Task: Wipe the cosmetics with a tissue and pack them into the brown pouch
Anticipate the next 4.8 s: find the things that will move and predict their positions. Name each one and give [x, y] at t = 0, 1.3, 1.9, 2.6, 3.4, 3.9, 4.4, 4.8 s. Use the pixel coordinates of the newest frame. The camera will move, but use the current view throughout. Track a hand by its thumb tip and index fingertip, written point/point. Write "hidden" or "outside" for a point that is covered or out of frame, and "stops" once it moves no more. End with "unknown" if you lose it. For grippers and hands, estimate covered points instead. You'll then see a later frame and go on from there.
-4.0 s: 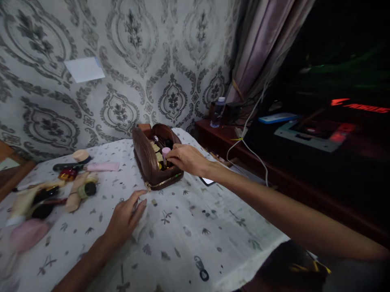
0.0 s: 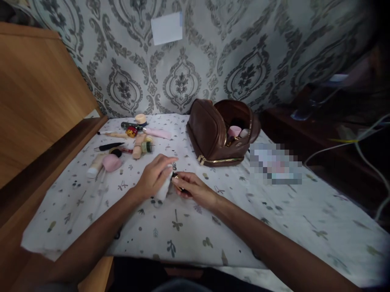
white tissue: [165, 187] [160, 185] [161, 167] [164, 187] [168, 183] [158, 187] [157, 186] [159, 182]
small gold and black bottle: [177, 179] [174, 176] [180, 170] [181, 185] [178, 171] [182, 177] stops
left hand: [170, 166]/[176, 163] [169, 159]/[170, 168] [167, 158]/[165, 157] [173, 165]/[166, 176] [174, 173]/[179, 161] [172, 166]/[166, 177] [173, 169]/[170, 172] [174, 172]/[171, 169]
right hand: [171, 178]/[177, 186] [176, 175]/[168, 177] [181, 167]/[172, 170] [172, 187]/[175, 188] [179, 171]/[180, 181] [174, 181]/[175, 181] [174, 178]/[179, 184] [181, 171]/[177, 183]

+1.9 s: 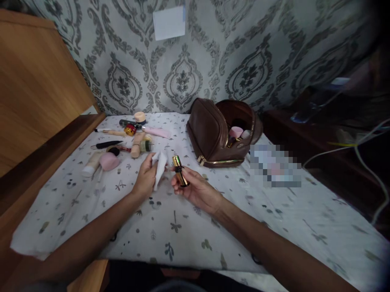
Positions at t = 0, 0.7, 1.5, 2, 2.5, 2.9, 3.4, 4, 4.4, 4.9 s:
white tissue: [160, 167] [163, 188] [167, 184] [157, 188] [156, 187] [157, 183] [168, 183] [171, 184] [170, 181] [168, 182]
small gold and black bottle: [180, 171] [180, 187] [178, 172] [181, 179] [182, 178] [182, 179] [177, 176] [187, 170] [183, 174] [189, 169]
left hand: [167, 158]/[164, 157] [172, 165]/[165, 177] [174, 174]/[179, 162] [171, 167]/[165, 177] [172, 169]/[169, 172] [174, 172]/[170, 169] [174, 167]/[177, 156] [177, 174]/[181, 169] [177, 175]/[177, 171] [177, 176]/[180, 175]
right hand: [181, 168]/[172, 171] [171, 189]/[174, 189] [179, 173]/[180, 182] [173, 182]/[174, 182] [174, 179]/[178, 186] [181, 172]/[176, 184] [175, 178]/[172, 173] [189, 163]/[188, 164] [180, 171]/[179, 169] [191, 162]/[192, 157]

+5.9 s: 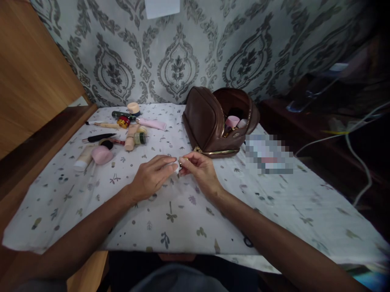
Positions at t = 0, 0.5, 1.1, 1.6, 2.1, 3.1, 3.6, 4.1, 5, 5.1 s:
white tissue: [175, 167] [174, 165] [158, 172] [168, 180] [169, 184] [174, 172] [171, 169] [167, 166] [149, 164] [148, 163]
small gold and black bottle: [182, 166] [182, 164] [173, 163] [173, 156] [250, 120] [238, 129] [234, 132] stops
left hand: [172, 170]/[178, 170] [171, 169]/[177, 168] [162, 153]/[163, 148] [176, 161]/[176, 157] [176, 169]/[178, 165] [180, 162]/[176, 164] unknown
right hand: [179, 158]/[182, 162] [179, 156]/[184, 160] [175, 162]/[175, 163] [174, 165]/[183, 164] [267, 105]/[268, 108] [229, 129]/[231, 137] [269, 121]/[256, 130] [255, 118]/[244, 120] [164, 155]/[165, 168] [165, 155]/[166, 168]

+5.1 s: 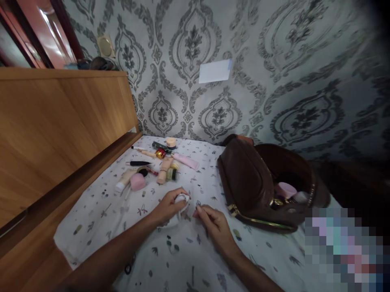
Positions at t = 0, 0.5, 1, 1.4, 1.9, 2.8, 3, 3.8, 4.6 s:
white tissue: [177, 208] [186, 208] hidden hidden hidden hidden hidden hidden hidden
slim cream tube with silver cap: [147, 152] [147, 152] [147, 152] hidden hidden [213, 217] [219, 212] [205, 189] [205, 189]
left hand: [192, 202]/[189, 201] [190, 206]/[193, 205] [198, 174]/[203, 172] [159, 150]/[161, 145] [151, 154]/[151, 154] [199, 218]/[207, 210] unknown
right hand: [197, 208]/[195, 221] [199, 205]/[197, 221] [198, 208]/[195, 223] [199, 209]/[196, 223] [198, 209]/[195, 223] [222, 220]/[227, 224] [217, 214]/[215, 218] [214, 213]/[208, 216] [213, 210]/[204, 218]

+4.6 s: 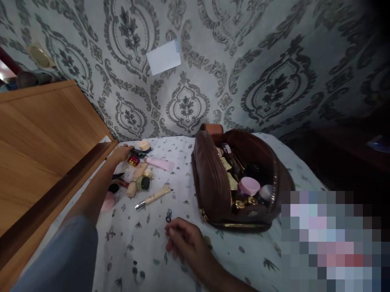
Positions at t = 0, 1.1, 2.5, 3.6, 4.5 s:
dark bottle with green cap: [136, 152] [163, 216] [164, 261] hidden [231, 150]
left hand: [128, 156]/[134, 149] [148, 214]/[156, 202] [145, 219]/[145, 230] unknown
right hand: [166, 227]/[165, 235] [160, 234]/[168, 207] [181, 273]/[185, 267] unknown

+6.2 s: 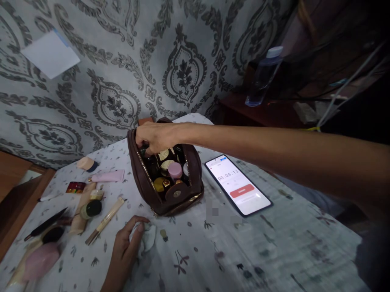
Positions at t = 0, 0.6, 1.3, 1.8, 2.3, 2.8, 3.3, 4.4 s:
white tissue: [147, 238] [147, 238] [146, 239] [146, 238] [121, 234] hidden hidden hidden
pink tube: [108, 176] [108, 176] [108, 176] [108, 176] [108, 176] [108, 176] [115, 187] [103, 277]
left hand: [143, 222]/[148, 223] [143, 222]/[148, 225] [142, 223]/[149, 225] [142, 225]/[148, 226] [114, 219]/[124, 224] [104, 181]/[108, 172] [97, 199]/[104, 189] unknown
right hand: [151, 153]/[147, 154] [151, 154]/[146, 153] [155, 181]/[168, 186] [156, 192]/[174, 197] [146, 196]/[158, 199] [119, 286]/[121, 291] [119, 254]/[130, 221] [131, 279]/[127, 264]

